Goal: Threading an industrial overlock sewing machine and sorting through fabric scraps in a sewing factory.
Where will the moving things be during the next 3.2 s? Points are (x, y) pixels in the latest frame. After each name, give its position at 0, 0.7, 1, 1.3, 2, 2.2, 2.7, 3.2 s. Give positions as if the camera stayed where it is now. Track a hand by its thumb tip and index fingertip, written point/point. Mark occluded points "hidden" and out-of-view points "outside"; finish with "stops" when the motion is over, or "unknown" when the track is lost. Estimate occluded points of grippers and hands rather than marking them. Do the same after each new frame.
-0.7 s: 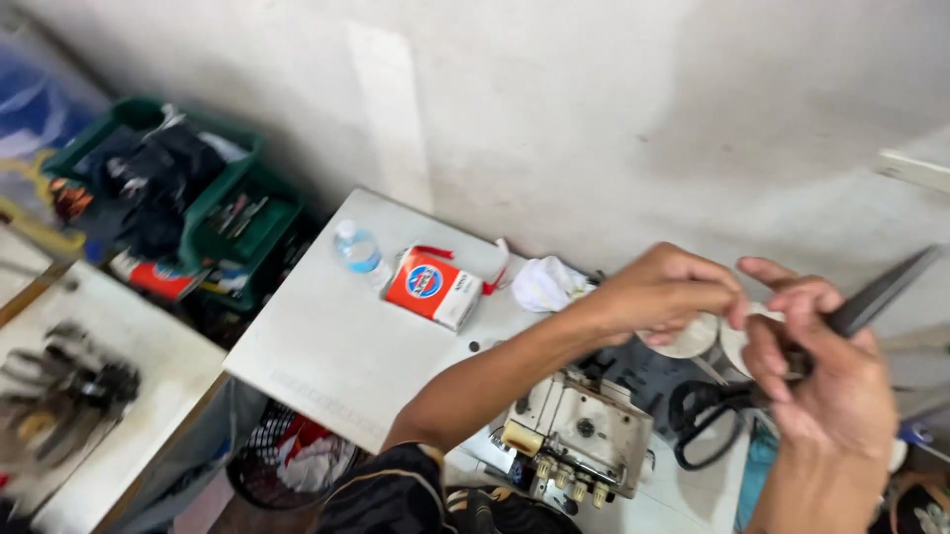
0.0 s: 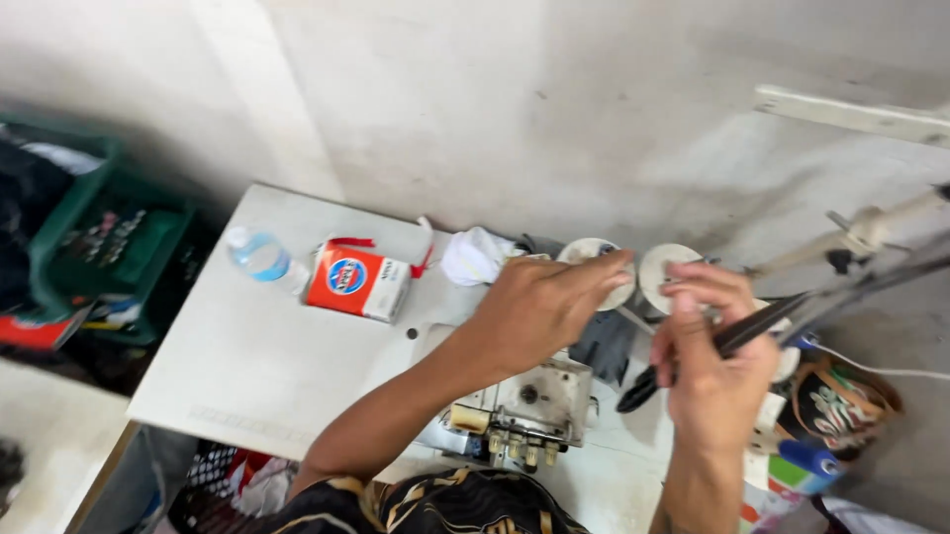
large black scissors: (715, 347) (651, 305) (656, 298) (667, 348) (645, 332) (645, 331) (637, 333) (650, 313)
thin dark sewing thread: hidden (624, 238) (625, 246) (606, 246) (610, 256) (609, 261) (612, 260) hidden
left hand: (618, 290)/(631, 253) (605, 250)/(605, 282) (606, 253)/(580, 275) (599, 254)/(605, 275) (608, 273)/(589, 296) (607, 276)/(588, 300) (616, 280)/(594, 315) (611, 285)/(612, 297)
right hand: (680, 296)/(669, 299) (627, 251)/(598, 259) (642, 247)/(628, 281) (721, 304)/(638, 259) (606, 295)/(617, 333) (602, 294)/(612, 327) (655, 263)/(609, 272) (642, 257)/(629, 276)

